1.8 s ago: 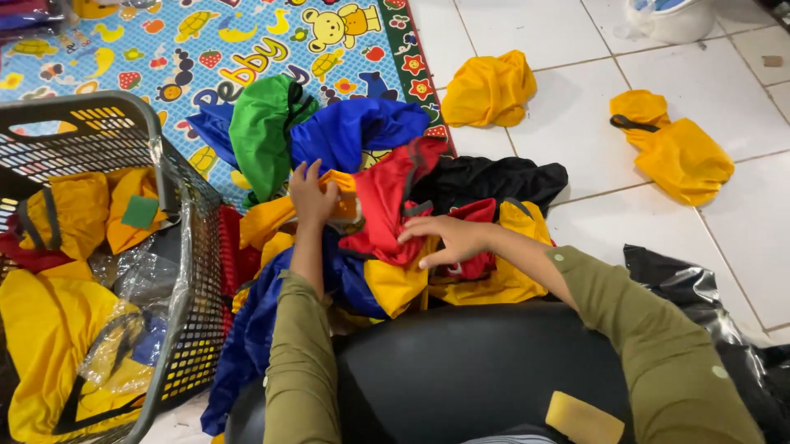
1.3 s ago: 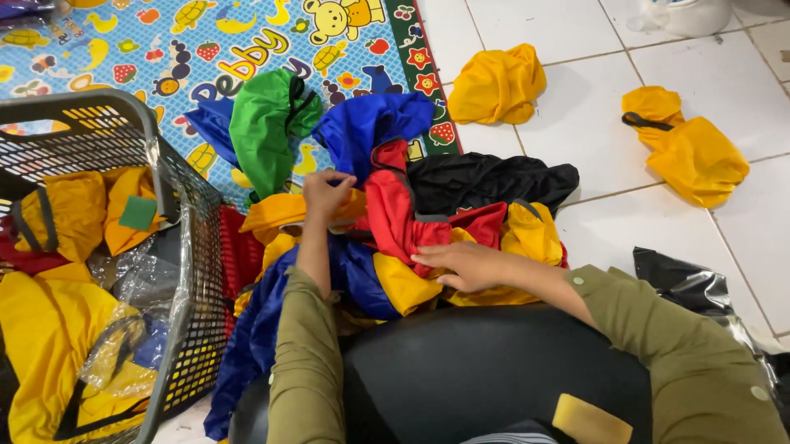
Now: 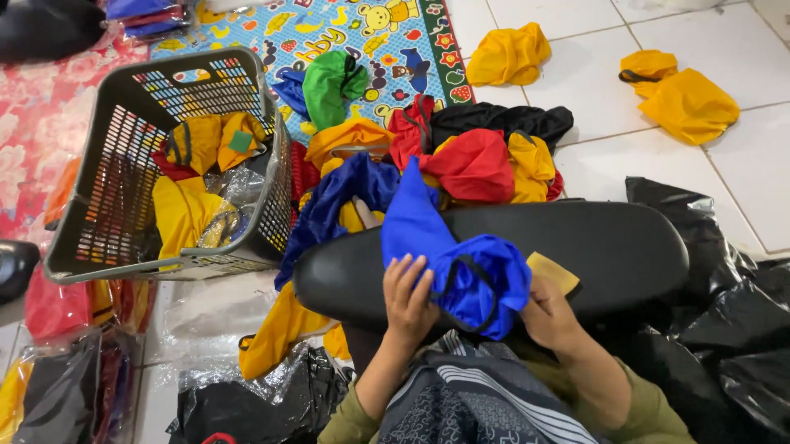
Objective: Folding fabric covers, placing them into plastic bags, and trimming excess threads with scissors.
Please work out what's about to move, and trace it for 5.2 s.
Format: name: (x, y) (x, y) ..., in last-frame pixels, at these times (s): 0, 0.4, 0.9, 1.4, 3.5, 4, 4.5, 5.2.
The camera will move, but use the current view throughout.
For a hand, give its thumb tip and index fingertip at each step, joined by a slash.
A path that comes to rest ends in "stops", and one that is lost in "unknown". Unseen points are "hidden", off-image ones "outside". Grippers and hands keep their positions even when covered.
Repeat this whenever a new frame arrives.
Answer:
bright blue fabric cover: (451, 261) (529, 267) (441, 325) (480, 286) (450, 287) (437, 287) (442, 291) (446, 297)
left hand: (426, 284)/(430, 270) (400, 323)/(390, 314) (433, 320)/(439, 278) (419, 299)/(403, 243) unknown
right hand: (516, 292)/(510, 301) (609, 239)/(588, 227) (487, 367)/(466, 327) (556, 299)/(558, 307) (506, 287)/(521, 296) (500, 262)/(518, 266) (510, 245)/(523, 250) (533, 257)/(546, 259)

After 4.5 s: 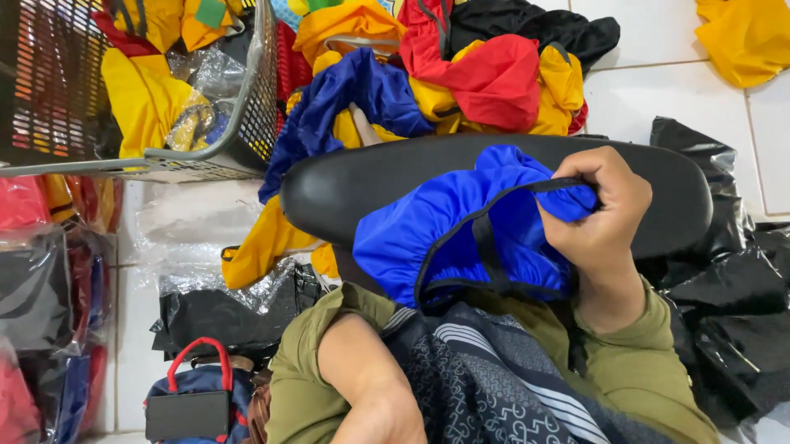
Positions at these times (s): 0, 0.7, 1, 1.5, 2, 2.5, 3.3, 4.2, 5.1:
bright blue fabric cover: (467, 228) (464, 233) (454, 232) (485, 230) (507, 227) (507, 227) (491, 253) (485, 223) (581, 191)
black-handled scissors: hidden hidden hidden hidden (354, 262) (508, 237) (554, 266) (553, 267) (687, 192)
tan rectangular pad: hidden hidden hidden hidden (578, 238) (646, 206) stops
right hand: (543, 178)/(559, 185) (563, 193)/(580, 197) (550, 245)/(543, 217) (556, 284)/(552, 239) (577, 243)/(583, 206) (640, 194)/(679, 174) (555, 257)/(542, 255) (549, 278)/(540, 251) (624, 187)/(634, 178)

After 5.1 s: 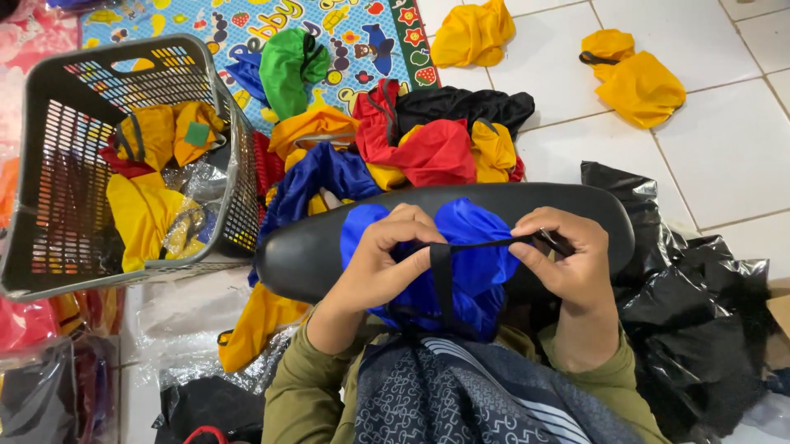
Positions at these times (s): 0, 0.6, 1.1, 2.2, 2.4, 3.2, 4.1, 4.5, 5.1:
bright blue fabric cover: (451, 259) (434, 212) (449, 202) (428, 181) (413, 174) (415, 180) (420, 180) (437, 185) (450, 182)
black-handled scissors: (552, 241) (552, 216) (552, 207) (511, 269) (500, 270) (481, 240) (467, 232) (496, 241) (507, 234)
left hand: (444, 248)/(451, 249) (444, 249)/(453, 236) (447, 213)/(450, 218) (415, 198)/(420, 193) (424, 215)/(416, 197) (432, 226)/(414, 202) (436, 222)/(424, 201) (433, 223)/(420, 202) (435, 216)/(418, 190)
right hand: (510, 242)/(515, 235) (509, 213)/(514, 205) (510, 202)/(518, 196) (484, 262)/(490, 264) (478, 262)/(482, 268) (473, 255)/(474, 222) (480, 240)/(473, 223) (484, 238)/(490, 222) (481, 244)/(491, 225)

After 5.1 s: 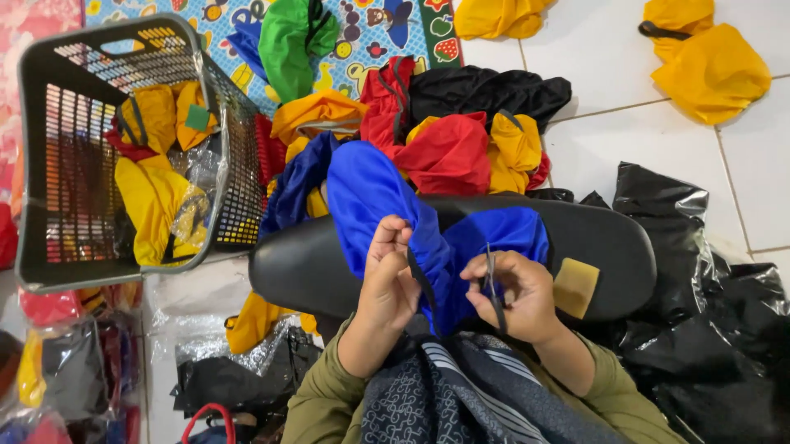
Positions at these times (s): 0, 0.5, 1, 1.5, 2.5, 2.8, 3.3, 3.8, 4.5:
bright blue fabric cover: (426, 234) (402, 261) (380, 294) (403, 310) (392, 342) (368, 345) (368, 389) (364, 394) (372, 370)
black-handled scissors: (492, 286) (454, 315) (391, 382) (450, 401) (560, 406) (583, 415) (522, 439) outside outside
left hand: (415, 257)/(398, 228) (373, 283)/(359, 246) (358, 294)/(352, 249) (398, 327)/(380, 300) (343, 368)/(347, 365) (327, 416)/(337, 414) (374, 433)/(371, 437) outside (398, 415)/(392, 426)
right hand: (463, 294)/(475, 274) (430, 313)/(442, 299) (366, 370)/(391, 363) (420, 393)/(436, 382) (514, 393)/(559, 383) (538, 400)/(577, 385) outside/(508, 419) outside/(445, 435) outside/(431, 434)

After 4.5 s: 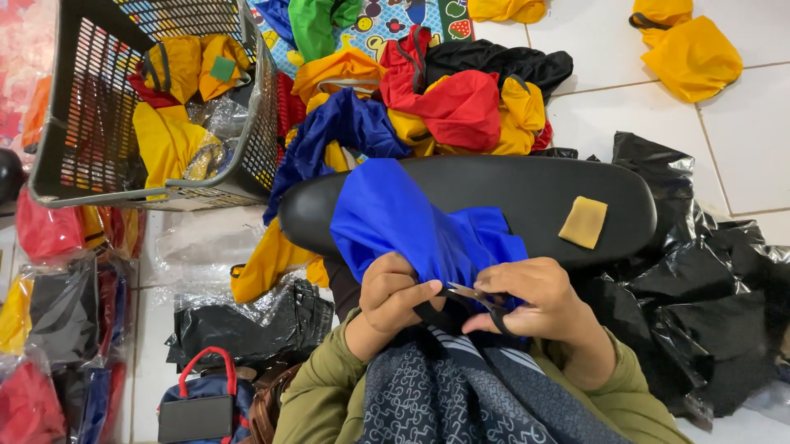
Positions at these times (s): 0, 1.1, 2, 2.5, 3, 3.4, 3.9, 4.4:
bright blue fabric cover: (420, 232) (419, 233) (452, 228) (453, 216) (437, 221) (466, 227) (460, 230) (482, 225)
black-handled scissors: (481, 300) (507, 294) (599, 291) (582, 263) (497, 275) (604, 264) (593, 261) (649, 255)
left hand: (444, 275)/(439, 283) (439, 267)/(443, 277) (373, 272)/(382, 259) (387, 234)/(389, 236) (451, 236)/(464, 241) (432, 259)/(443, 240) (501, 303)/(518, 290) (444, 258)/(430, 203)
right hand: (460, 320)/(476, 288) (466, 319)/(493, 281) (568, 289)/(599, 273) (556, 259)/(576, 238) (466, 270)/(489, 251) (552, 262)/(585, 254) (543, 258)/(579, 254) (613, 246)/(634, 246)

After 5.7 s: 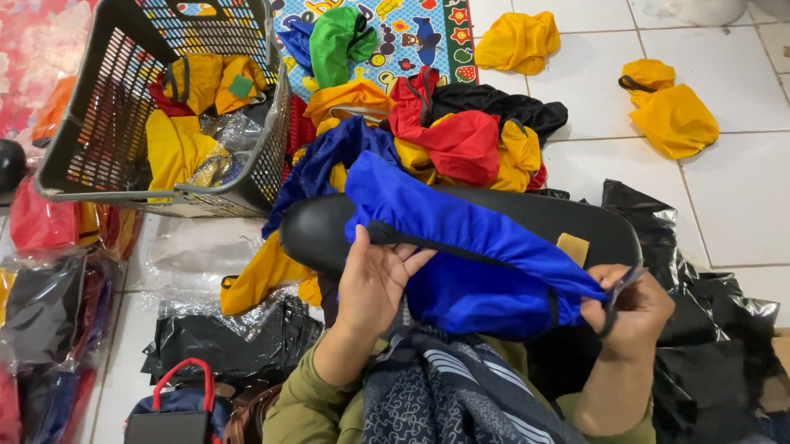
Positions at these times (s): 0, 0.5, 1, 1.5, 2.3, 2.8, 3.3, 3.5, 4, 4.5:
bright blue fabric cover: (469, 253) (429, 243) (416, 227) (416, 232) (418, 266) (414, 265) (411, 266) (402, 266) (403, 264) (409, 264)
black-handled scissors: (617, 294) (591, 302) (493, 292) (514, 299) (514, 269) (518, 327) (502, 311) (494, 312) stops
left hand: (361, 227)/(398, 200) (415, 251)/(433, 261) (453, 286)/(466, 275) (451, 271)/(440, 274) (460, 289)/(462, 298) (458, 285)/(450, 301) (462, 290)/(450, 309) (458, 289)/(433, 316) (463, 288)/(437, 313) (469, 289)/(438, 312)
right hand: (580, 297)/(600, 287) (553, 330)/(572, 291) (469, 286)/(490, 277) (486, 301)/(495, 284) (486, 283)/(491, 269) (477, 338)/(501, 294) (506, 317)/(510, 300) (500, 321)/(508, 301) (499, 317)/(516, 301) (510, 296)/(525, 307)

